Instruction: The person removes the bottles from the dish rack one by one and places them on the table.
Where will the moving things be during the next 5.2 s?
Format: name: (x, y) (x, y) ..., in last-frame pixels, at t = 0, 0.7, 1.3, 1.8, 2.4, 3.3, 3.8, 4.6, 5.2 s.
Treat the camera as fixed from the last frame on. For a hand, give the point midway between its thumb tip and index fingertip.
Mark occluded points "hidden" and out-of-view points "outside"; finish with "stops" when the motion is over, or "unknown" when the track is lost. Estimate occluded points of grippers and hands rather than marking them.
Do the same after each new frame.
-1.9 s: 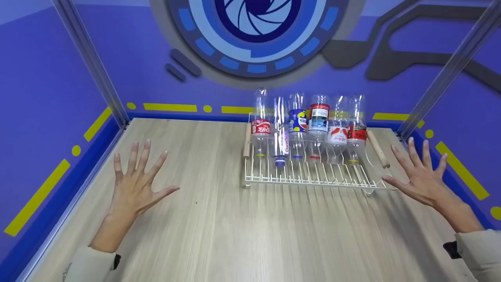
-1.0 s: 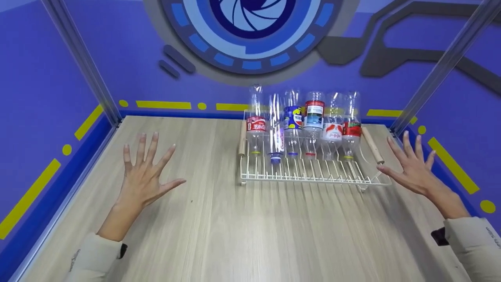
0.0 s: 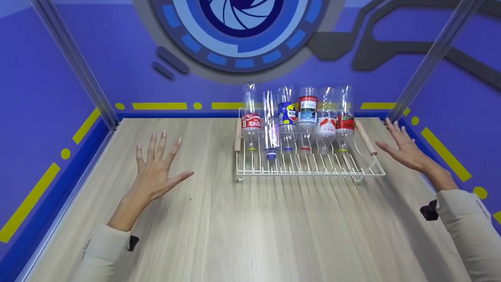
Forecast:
clear bottle with red label and yellow neck ring: (345, 121) (345, 121) (345, 121) (345, 121) (345, 121) (344, 119) (343, 117) (345, 111) (348, 107)
left hand: (190, 160) (204, 150) (226, 144) (238, 142) stops
right hand: (384, 134) (381, 120) (375, 117) (360, 120) (351, 123) (346, 130) (344, 127) (349, 115) (354, 110)

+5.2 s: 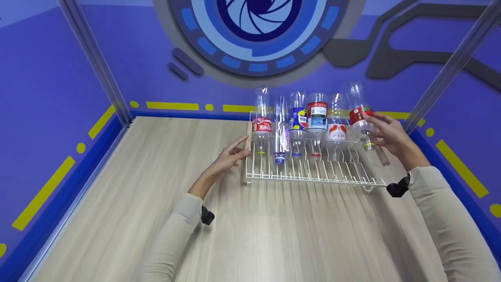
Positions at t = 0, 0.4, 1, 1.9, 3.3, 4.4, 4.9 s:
clear bottle with red label and yellow neck ring: (361, 115) (358, 112) (329, 124) (310, 149) (296, 165) (253, 129) (225, 118)
left hand: (251, 146) (251, 146) (251, 146) (261, 151) (277, 167) (239, 141) (228, 137)
right hand: (367, 118) (369, 116) (342, 125) (323, 149) (326, 160) (379, 144) (378, 147)

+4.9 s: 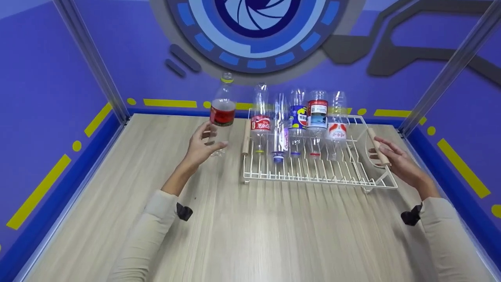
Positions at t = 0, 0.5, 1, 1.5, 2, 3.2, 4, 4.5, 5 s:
clear bottle with red label and yellow neck ring: (222, 116) (221, 118) (227, 126) stops
left hand: (225, 136) (226, 135) (231, 140) (233, 141) (234, 141) (250, 158) stops
right hand: (379, 147) (379, 146) (379, 146) (380, 146) (380, 146) (380, 147) (378, 145) (366, 129) (345, 133)

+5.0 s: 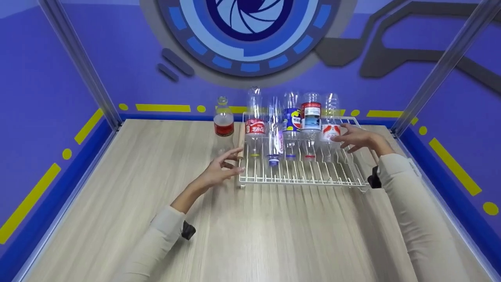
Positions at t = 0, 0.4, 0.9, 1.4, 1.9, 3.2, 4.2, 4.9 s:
clear bottle with white and red label: (331, 130) (331, 130) (332, 130) (333, 129) (342, 123) (351, 111) (325, 118) (293, 155)
right hand: (339, 135) (335, 134) (337, 138) (338, 134) (350, 130) (362, 124) (342, 129) (316, 157)

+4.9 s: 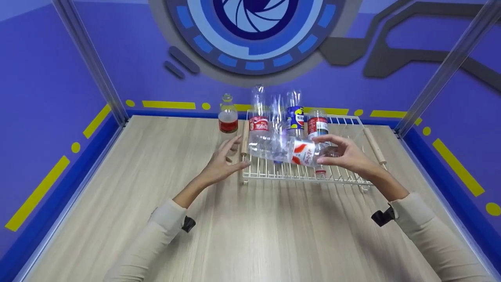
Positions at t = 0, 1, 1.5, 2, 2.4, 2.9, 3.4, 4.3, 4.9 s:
clear bottle with white and red label: (296, 151) (283, 167) (264, 158) (227, 133) (206, 123) (204, 127) (205, 130) stops
left hand: (249, 152) (266, 171) (247, 165) (215, 153) (206, 146) (206, 143) (208, 146) (207, 153) (235, 157)
right hand: (318, 154) (309, 167) (318, 156) (334, 144) (338, 144) (348, 142) (368, 137) (374, 141) (356, 141)

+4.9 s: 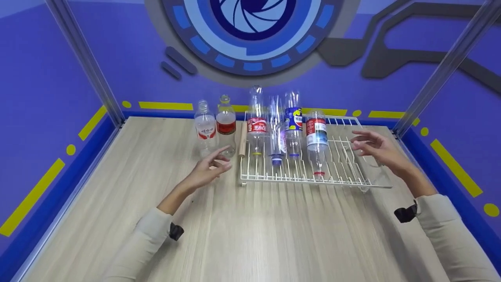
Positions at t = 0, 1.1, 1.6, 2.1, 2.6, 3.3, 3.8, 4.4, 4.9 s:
clear bottle with red and blue picture label: (317, 142) (317, 141) (320, 135) (326, 125) (329, 110) (291, 143) (285, 151) (282, 156) (275, 157)
left hand: (233, 159) (247, 160) (248, 160) (248, 160) (247, 160) (247, 160) (247, 154) (255, 158) (254, 159)
right hand: (355, 143) (323, 157) (331, 151) (345, 140) (353, 129) (325, 146) (318, 153) (317, 158) (313, 159)

